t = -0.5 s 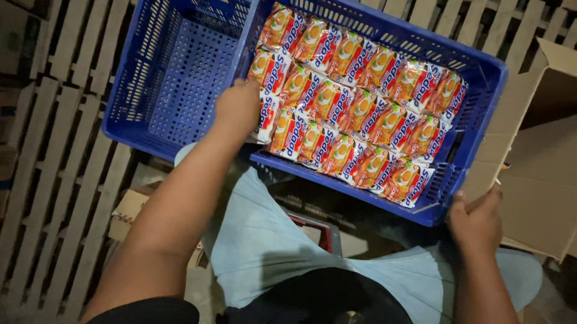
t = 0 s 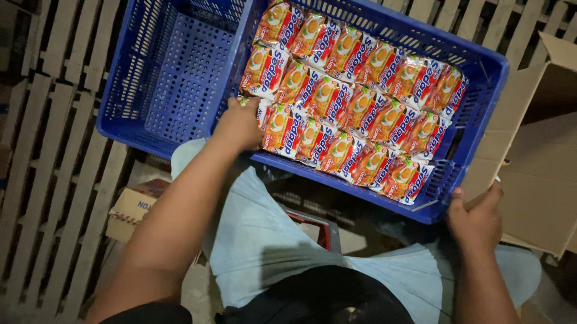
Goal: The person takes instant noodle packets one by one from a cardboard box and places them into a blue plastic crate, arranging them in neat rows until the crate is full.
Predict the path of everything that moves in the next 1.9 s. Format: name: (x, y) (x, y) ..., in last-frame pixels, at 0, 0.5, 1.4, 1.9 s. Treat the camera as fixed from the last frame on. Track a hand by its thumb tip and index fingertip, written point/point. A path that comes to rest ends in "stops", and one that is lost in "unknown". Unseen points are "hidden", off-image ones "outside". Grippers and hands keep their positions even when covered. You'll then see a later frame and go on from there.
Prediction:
left hand: (265, 132)/(258, 99) (281, 123)/(285, 90) (394, 184)/(382, 181) (386, 183)/(377, 181)
right hand: (459, 192)/(494, 182) (454, 192)/(491, 182) (519, 183)/(512, 172) (533, 119)/(526, 109)

